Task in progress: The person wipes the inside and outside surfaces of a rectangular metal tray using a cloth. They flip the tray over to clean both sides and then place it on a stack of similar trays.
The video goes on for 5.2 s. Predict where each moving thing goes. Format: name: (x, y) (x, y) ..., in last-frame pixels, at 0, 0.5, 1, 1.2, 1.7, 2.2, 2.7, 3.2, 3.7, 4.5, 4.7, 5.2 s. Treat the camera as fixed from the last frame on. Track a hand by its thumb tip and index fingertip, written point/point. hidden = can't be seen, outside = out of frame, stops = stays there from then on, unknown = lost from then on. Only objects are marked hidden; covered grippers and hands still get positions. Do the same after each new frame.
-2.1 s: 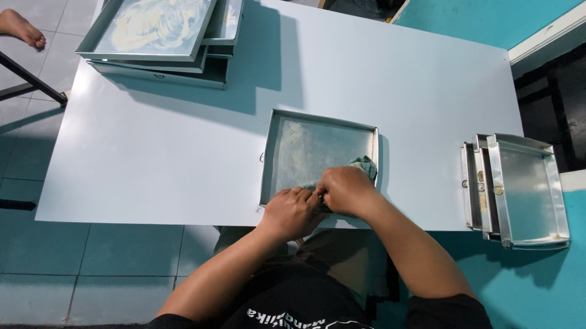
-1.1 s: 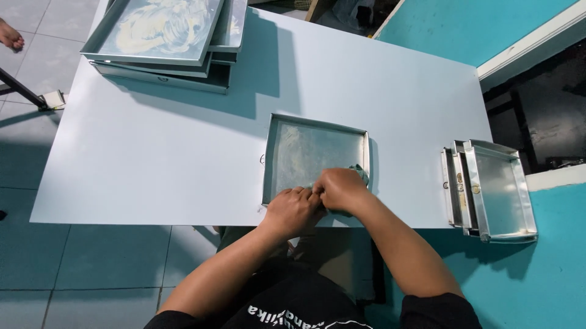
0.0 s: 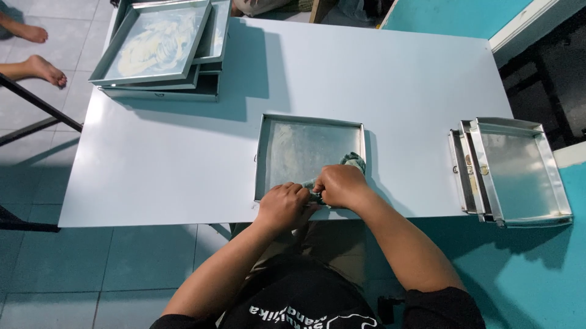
green cloth: (341, 175) (343, 177) (334, 159) (338, 170) (340, 175) (334, 156) (329, 155) (330, 161) (329, 155) (339, 176) (334, 152) (343, 169)
right hand: (325, 193)/(322, 192) (327, 192)/(320, 193) (332, 146)/(324, 146) (326, 174)/(318, 174) (336, 171)/(326, 172) (321, 159)/(313, 158) (324, 144)/(313, 143) (314, 166)/(302, 168) (330, 142)/(318, 142) (331, 168)/(323, 168) (330, 137)/(321, 135) (322, 196)/(316, 195)

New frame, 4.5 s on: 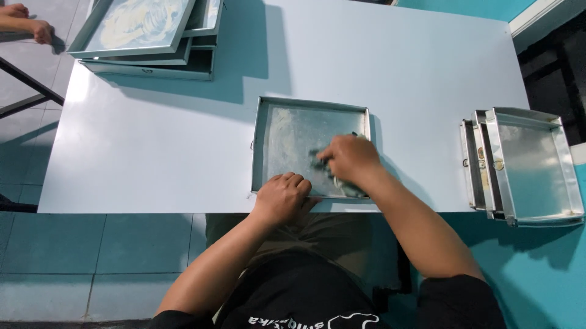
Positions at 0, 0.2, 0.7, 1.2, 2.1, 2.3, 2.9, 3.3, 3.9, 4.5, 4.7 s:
green cloth: (341, 168) (337, 142) (345, 161) (365, 173) (313, 163) (308, 167) (332, 170) (308, 162) (323, 166) (358, 176) (342, 176)
left hand: (315, 199)/(302, 193) (310, 201)/(302, 195) (308, 198)/(305, 193) (305, 192)/(298, 182) (254, 158)/(252, 168) stops
right hand: (333, 160)/(324, 159) (333, 125)/(323, 123) (322, 189)/(316, 189) (356, 183)/(354, 189) (287, 186)/(282, 188) (287, 192)/(280, 191) (309, 190)/(299, 191) (293, 184)/(279, 185) (299, 185)/(282, 183) (354, 175)/(346, 173) (327, 178)/(320, 175)

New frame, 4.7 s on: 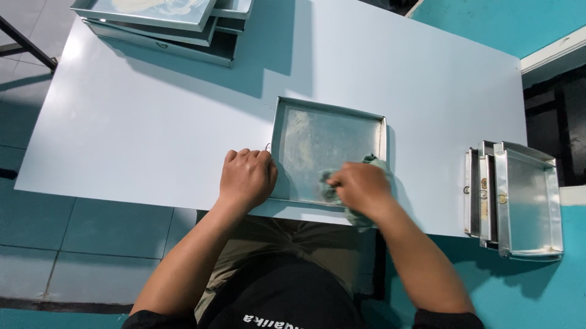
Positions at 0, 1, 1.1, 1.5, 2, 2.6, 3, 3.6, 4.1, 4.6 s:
green cloth: (355, 190) (347, 183) (328, 179) (335, 183) (338, 178) (368, 189) (329, 178) (368, 179) (338, 158) (356, 156)
left hand: (270, 161)/(266, 167) (271, 162)/(266, 168) (273, 162)/(266, 167) (270, 164)/(265, 170) (271, 164)/(266, 169) (269, 165)/(266, 172) (269, 165)/(266, 171) (270, 170)/(269, 143) stops
right hand: (339, 190)/(332, 186) (328, 180)/(318, 178) (304, 180)/(297, 178) (326, 184)/(315, 180) (311, 182)/(303, 181) (365, 184)/(356, 181) (304, 195)/(295, 190) (365, 162)/(358, 157) (326, 167)/(315, 163) (356, 144)/(342, 136)

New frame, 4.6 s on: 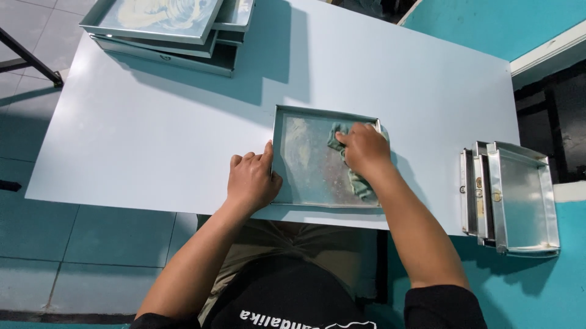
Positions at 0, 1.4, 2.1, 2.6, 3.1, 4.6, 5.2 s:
green cloth: (354, 157) (318, 136) (359, 152) (320, 147) (352, 151) (323, 144) (347, 150)
right hand: (354, 146)/(340, 138) (278, 128)/(286, 134) (353, 142)/(345, 136) (306, 139)/(292, 139) (339, 141)/(330, 142) (308, 139)/(295, 132) (335, 135)/(323, 128)

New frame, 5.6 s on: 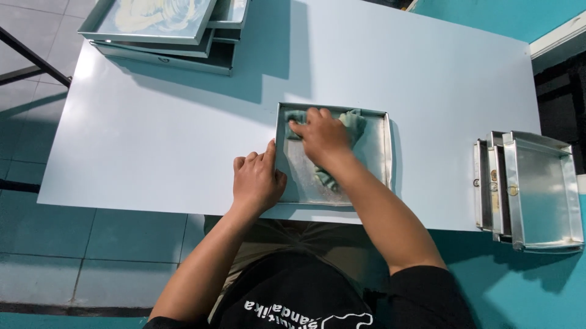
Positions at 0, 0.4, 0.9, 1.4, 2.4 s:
green cloth: (326, 144) (371, 153) (335, 164) (349, 144) (318, 145)
right hand: (310, 135)/(294, 129) (371, 137)/(358, 130) (321, 179)/(303, 175) (329, 139)/(321, 136) (289, 151)/(282, 146)

